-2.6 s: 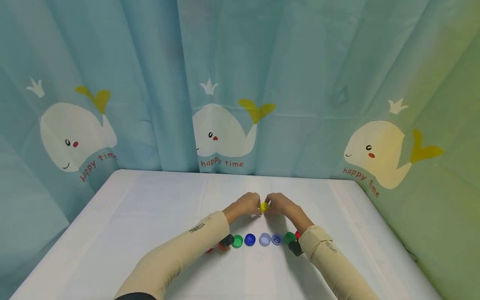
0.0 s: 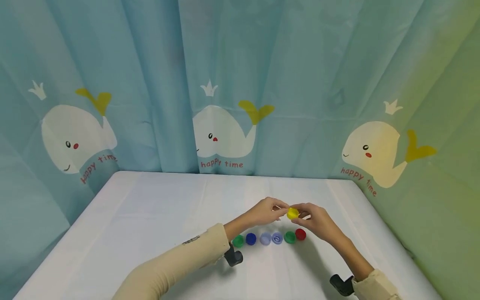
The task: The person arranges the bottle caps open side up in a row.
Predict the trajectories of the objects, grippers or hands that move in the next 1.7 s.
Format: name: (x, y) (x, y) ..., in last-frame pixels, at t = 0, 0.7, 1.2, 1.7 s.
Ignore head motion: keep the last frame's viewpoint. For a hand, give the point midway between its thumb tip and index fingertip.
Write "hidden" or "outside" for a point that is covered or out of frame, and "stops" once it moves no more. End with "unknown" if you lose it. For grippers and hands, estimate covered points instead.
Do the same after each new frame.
yellow bottle cap: (293, 213) (309, 223) (310, 230) (310, 233)
left hand: (289, 211) (303, 221) (304, 227) (305, 230)
right hand: (291, 216) (310, 225) (311, 233) (310, 237)

